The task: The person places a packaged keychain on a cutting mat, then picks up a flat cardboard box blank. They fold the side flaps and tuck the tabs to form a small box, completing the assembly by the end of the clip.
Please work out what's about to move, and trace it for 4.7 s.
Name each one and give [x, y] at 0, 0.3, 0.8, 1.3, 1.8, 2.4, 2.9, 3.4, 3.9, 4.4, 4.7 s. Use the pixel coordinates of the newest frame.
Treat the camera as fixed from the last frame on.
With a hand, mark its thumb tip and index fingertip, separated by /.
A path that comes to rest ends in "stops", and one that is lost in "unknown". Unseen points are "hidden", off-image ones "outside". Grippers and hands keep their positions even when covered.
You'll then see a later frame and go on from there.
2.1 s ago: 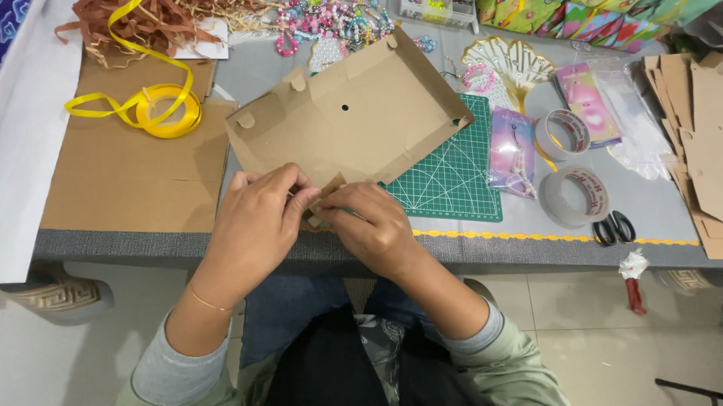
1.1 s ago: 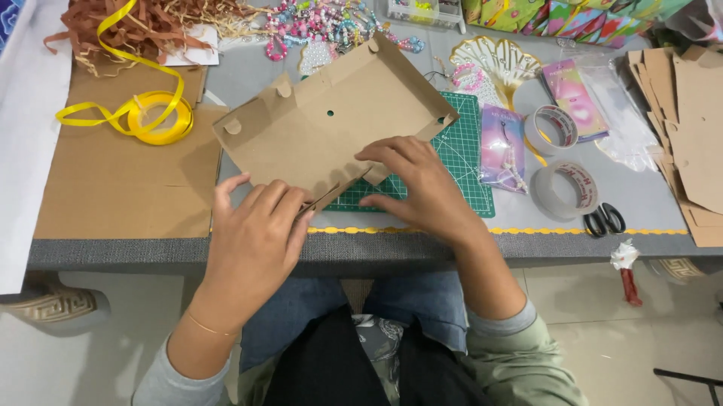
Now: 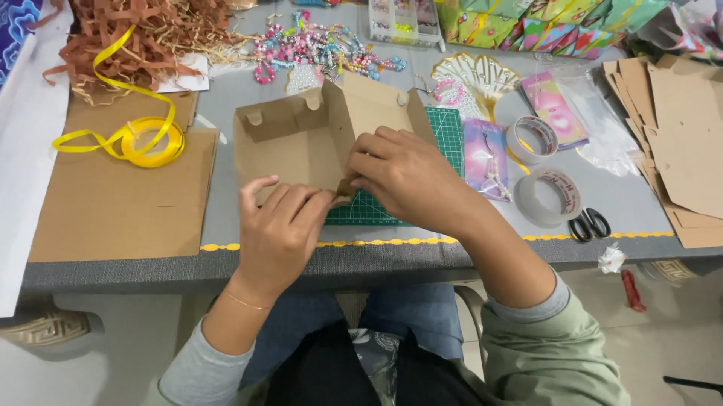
brown cardboard box: [333, 141] [345, 145] [339, 149] [337, 145] [345, 149] [345, 148] [346, 149] [340, 150] [327, 147] [324, 129] [327, 133]
left hand: [328, 200]/[329, 199] [339, 198]/[339, 207] [329, 204]/[337, 214] [326, 200]/[324, 216] [331, 212]/[328, 206] [327, 209]/[325, 194] [332, 208]/[332, 204] [335, 216]/[334, 209] [232, 212]/[265, 193] [410, 238]/[433, 195] [284, 185]/[315, 155]
right hand: [352, 178]/[354, 177] [346, 184]/[345, 182] [349, 191]/[344, 193] [341, 220]/[340, 198] [347, 206]/[344, 196] [345, 194]/[341, 196] [349, 195]/[348, 195] [351, 193]/[347, 198] [385, 164]/[386, 175] [410, 78]/[390, 73] [342, 192]/[341, 163]

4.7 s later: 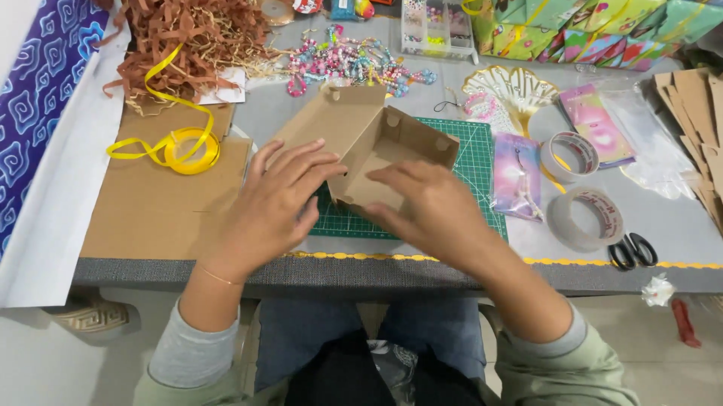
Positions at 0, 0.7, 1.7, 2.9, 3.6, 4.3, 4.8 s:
brown cardboard box: [356, 149] [364, 156] [370, 168] [375, 167] [380, 172] [378, 172] [384, 185]
left hand: [312, 198]/[343, 171] [340, 174]/[339, 175] [386, 209]/[385, 210] [386, 211]/[396, 209] [365, 220]/[381, 214] [373, 216]/[384, 220] [321, 271]/[311, 233]
right hand: [368, 208]/[368, 178] [389, 214]/[376, 218] [382, 234]/[384, 239] [393, 223]/[388, 228] [394, 218]/[390, 219] [409, 225]/[395, 223] [432, 222]/[409, 221]

